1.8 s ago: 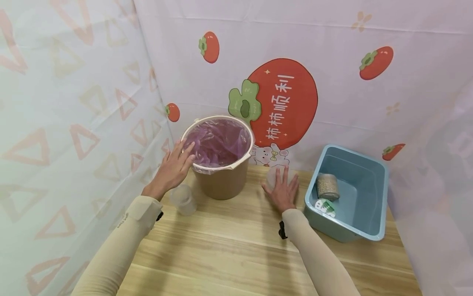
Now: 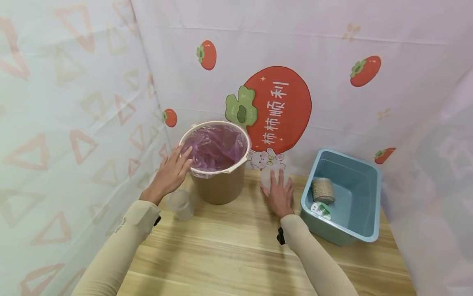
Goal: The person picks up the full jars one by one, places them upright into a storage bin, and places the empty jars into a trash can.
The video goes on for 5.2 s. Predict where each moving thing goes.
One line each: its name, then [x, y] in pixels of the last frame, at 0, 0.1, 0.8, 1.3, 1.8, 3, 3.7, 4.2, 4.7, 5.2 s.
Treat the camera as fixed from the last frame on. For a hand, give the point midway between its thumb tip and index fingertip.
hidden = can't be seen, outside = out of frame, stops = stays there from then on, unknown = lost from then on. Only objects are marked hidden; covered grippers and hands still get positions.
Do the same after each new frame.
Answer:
wide translucent empty plastic jar: [273, 178] [271, 176] [270, 163] [268, 153] [266, 140] hidden hidden hidden hidden hidden
right hand: [267, 179] [265, 178] [264, 163] [261, 152] [258, 139] [229, 133] [226, 143] [227, 148] unknown

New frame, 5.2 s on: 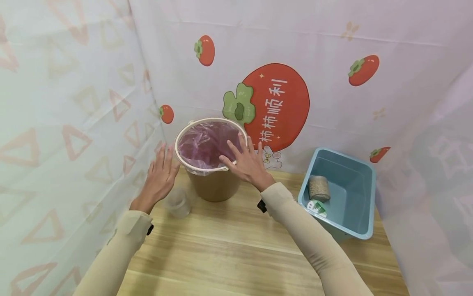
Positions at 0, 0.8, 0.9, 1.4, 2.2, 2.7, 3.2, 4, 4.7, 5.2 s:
small clear empty plastic jar: [177, 202] [177, 202] [177, 202] [177, 202] [176, 196] [161, 177] [149, 136] [189, 125] [218, 154] [218, 154]
left hand: [173, 155] [178, 187] [179, 190] [180, 195] [175, 188] [159, 167] [150, 127] [193, 115] [189, 117] [191, 121]

